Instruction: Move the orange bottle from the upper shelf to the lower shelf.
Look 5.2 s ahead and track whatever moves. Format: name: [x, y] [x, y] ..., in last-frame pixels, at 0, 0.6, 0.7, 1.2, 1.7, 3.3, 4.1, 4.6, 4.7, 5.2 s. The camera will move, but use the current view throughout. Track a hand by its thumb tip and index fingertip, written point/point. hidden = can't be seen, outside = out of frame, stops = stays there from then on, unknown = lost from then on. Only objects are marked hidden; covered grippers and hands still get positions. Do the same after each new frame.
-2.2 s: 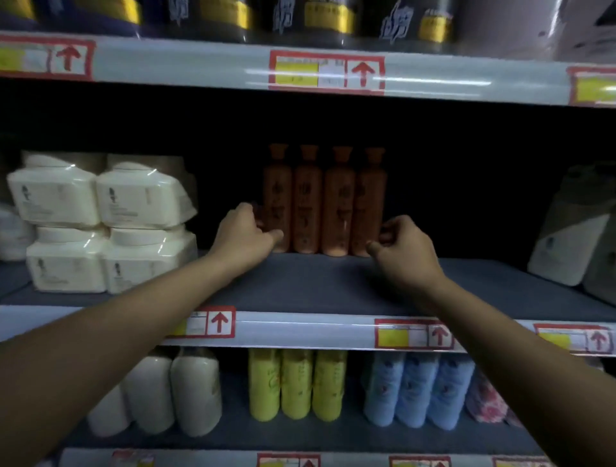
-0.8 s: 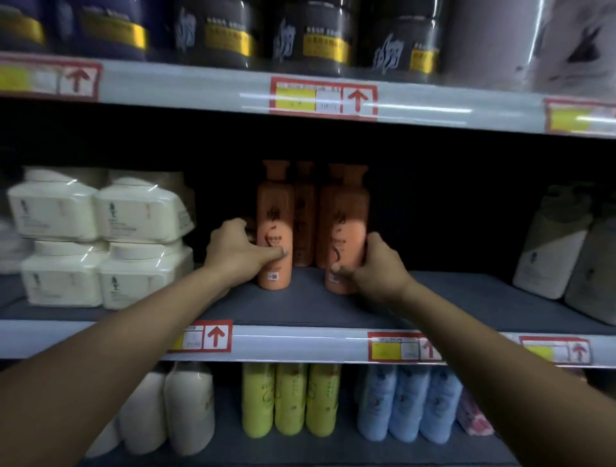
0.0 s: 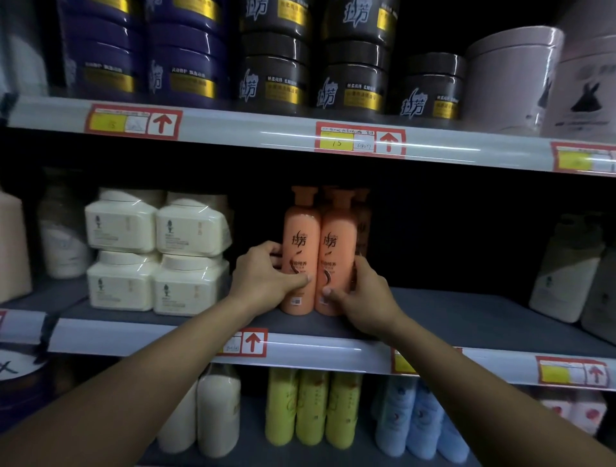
orange shampoo bottle: [300, 252] [300, 251] [301, 251] [306, 248] [335, 248] [340, 246] [340, 246] hidden hidden hidden
orange shampoo bottle: [337, 254] [336, 253] [336, 252] [339, 249] [367, 248] [363, 254] stops
orange shampoo bottle: hidden hidden hidden hidden hidden [302, 235] [314, 257] [339, 258] stops
orange shampoo bottle: [363, 228] [363, 228] [363, 228] [363, 228] hidden [397, 240] [402, 264] [386, 260] stops
left hand: [317, 278]/[291, 253] [310, 279]/[287, 250] [309, 279]/[288, 250] [317, 274]/[293, 251] [347, 274]/[321, 255] [307, 254]/[297, 261] [325, 282]/[303, 256] [350, 280]/[320, 253] stops
right hand: [323, 289]/[342, 263] [324, 288]/[340, 261] [324, 288]/[340, 261] [328, 284]/[344, 259] [354, 286]/[367, 262] [383, 268]/[391, 273] [382, 288]/[391, 272] [371, 287]/[392, 265] [368, 288]/[396, 267] [365, 288]/[394, 268]

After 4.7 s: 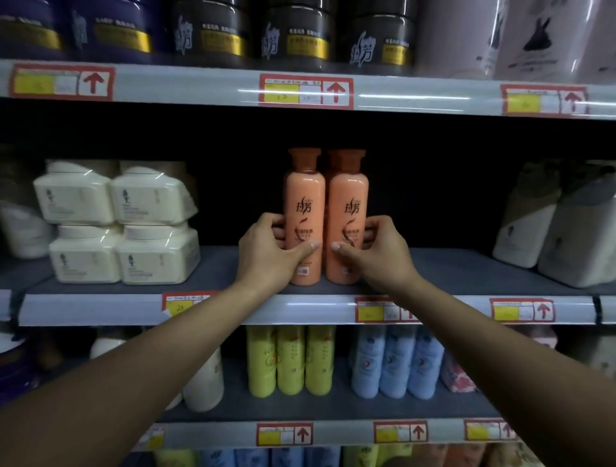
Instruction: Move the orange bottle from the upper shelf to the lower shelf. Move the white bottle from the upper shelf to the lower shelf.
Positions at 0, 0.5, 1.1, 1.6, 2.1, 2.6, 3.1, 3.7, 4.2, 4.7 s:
white rectangular pump bottle: [526, 218] [526, 218] [526, 218] [526, 218] [526, 218] [526, 218] [526, 218] [526, 218] [522, 213] [507, 215]
white rectangular pump bottle: [579, 227] [579, 227] [579, 227] [579, 227] [579, 227] [579, 227] [579, 227] [579, 227] [579, 222] [559, 227]
left hand: [316, 240]/[285, 217] [318, 241]/[287, 217] [280, 232]/[276, 224] [394, 274]/[398, 276] [400, 273]/[400, 274] [401, 276]/[398, 274] [399, 277]/[407, 270] [520, 241]/[476, 219] [542, 238]/[504, 225] [533, 241]/[476, 223]
right hand: [333, 247]/[361, 225] [325, 245]/[358, 226] [376, 235]/[379, 229] [439, 256]/[434, 259] [441, 255]/[441, 257] [446, 260]/[455, 266] [500, 258]/[498, 247] [587, 253]/outside [572, 252]/[606, 244] [563, 256]/[579, 246]

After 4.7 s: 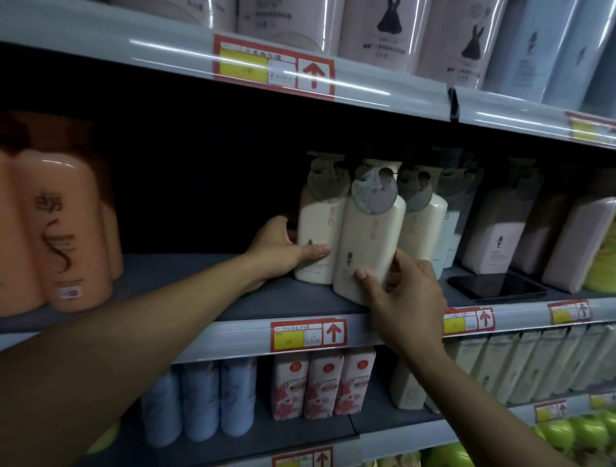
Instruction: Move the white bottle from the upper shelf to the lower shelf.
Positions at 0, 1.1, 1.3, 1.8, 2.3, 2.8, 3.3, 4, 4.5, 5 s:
white rectangular pump bottle: [321, 220] [223, 217] [223, 215] [224, 212] [224, 213] [224, 212] [219, 208] stops
white rectangular pump bottle: [370, 234] [282, 220] [280, 217] stops
left hand: [336, 251]/[301, 227] [236, 252]/[201, 225] [237, 247]/[200, 226] [237, 244]/[200, 231] [235, 243]/[198, 232] [234, 244]/[198, 231] [218, 273]/[197, 236] [314, 289]/[316, 273] [366, 262]/[346, 231] [386, 239]/[355, 231]
right hand: [361, 268]/[382, 256] [275, 257]/[289, 236] [275, 254]/[286, 236] [275, 252]/[288, 236] [276, 252]/[288, 235] [277, 252]/[289, 236] [284, 246]/[293, 249] [417, 293]/[431, 276] [403, 261]/[441, 242] [399, 258]/[431, 248]

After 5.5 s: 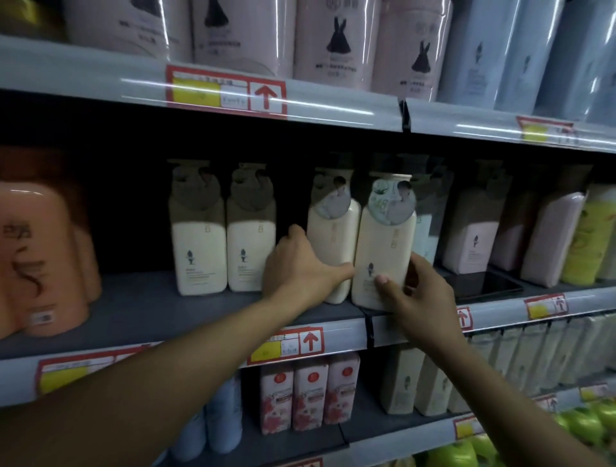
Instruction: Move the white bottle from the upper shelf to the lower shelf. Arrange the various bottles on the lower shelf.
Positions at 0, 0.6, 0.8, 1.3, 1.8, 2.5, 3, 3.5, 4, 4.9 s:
white rectangular pump bottle: [332, 236] [232, 248] [197, 248] [196, 245] [195, 239] [196, 238] [196, 239] [196, 239] hidden hidden
white rectangular pump bottle: [384, 243] [298, 248] [270, 247] [263, 244] [261, 239] [259, 238] [257, 239] [257, 239] hidden hidden
left hand: [356, 267]/[309, 245] [261, 279]/[205, 254] [234, 277]/[173, 257] [220, 285]/[189, 235] [220, 276]/[195, 235] [217, 273]/[196, 237] [158, 296]/[144, 253] outside/[0, 424] outside outside
right hand: [378, 276]/[391, 257] [295, 284]/[307, 253] [264, 286]/[276, 252] [247, 290]/[271, 241] [244, 289]/[264, 236] [240, 287]/[262, 238] [261, 278]/[291, 240] [86, 430]/[82, 427] outside outside

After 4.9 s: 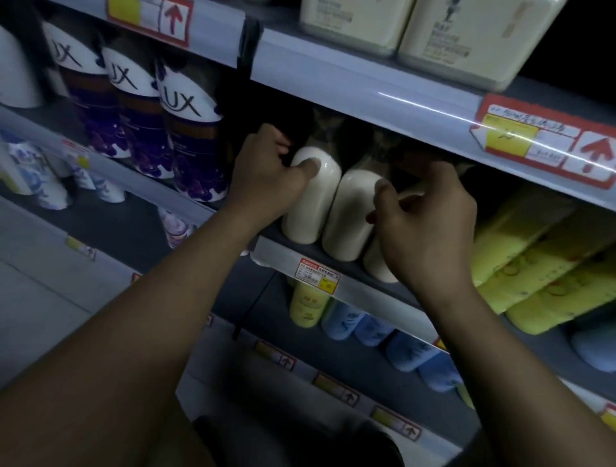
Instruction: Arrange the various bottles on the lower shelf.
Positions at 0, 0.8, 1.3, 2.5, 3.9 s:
white rounded pump bottle: [311, 188] [313, 187] [309, 185] [307, 184] [300, 176]
white rounded pump bottle: [352, 207] [353, 206] [348, 207] [351, 203] [341, 247]
left hand: [320, 162]/[293, 148] [320, 159]/[308, 158] [328, 177]/[300, 154] [328, 167]/[294, 145] [446, 192]/[432, 181]
right hand: [385, 176]/[400, 176] [358, 173]/[376, 192] [351, 160]/[366, 190] [341, 176]/[366, 193] [549, 224]/[547, 226]

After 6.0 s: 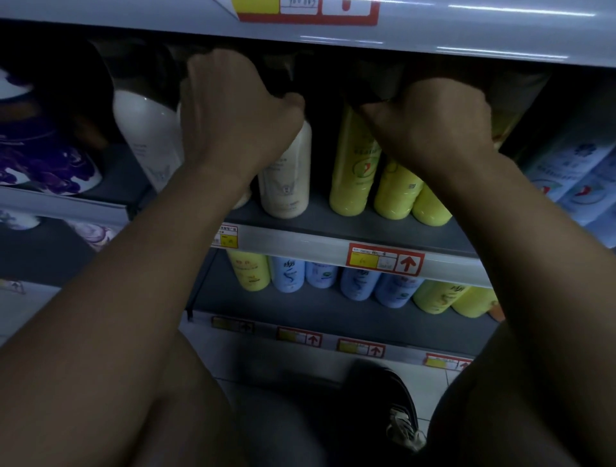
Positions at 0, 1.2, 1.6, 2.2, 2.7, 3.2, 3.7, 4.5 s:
yellow slim bottle: hidden [355, 148] [378, 202] stops
yellow slim bottle: [398, 188] [398, 188] [398, 188] [398, 188] [440, 145] [430, 148] [434, 144] [424, 147]
yellow slim bottle: [433, 205] [433, 205] [433, 205] [433, 205] [471, 151] [466, 151] [461, 149] [459, 150]

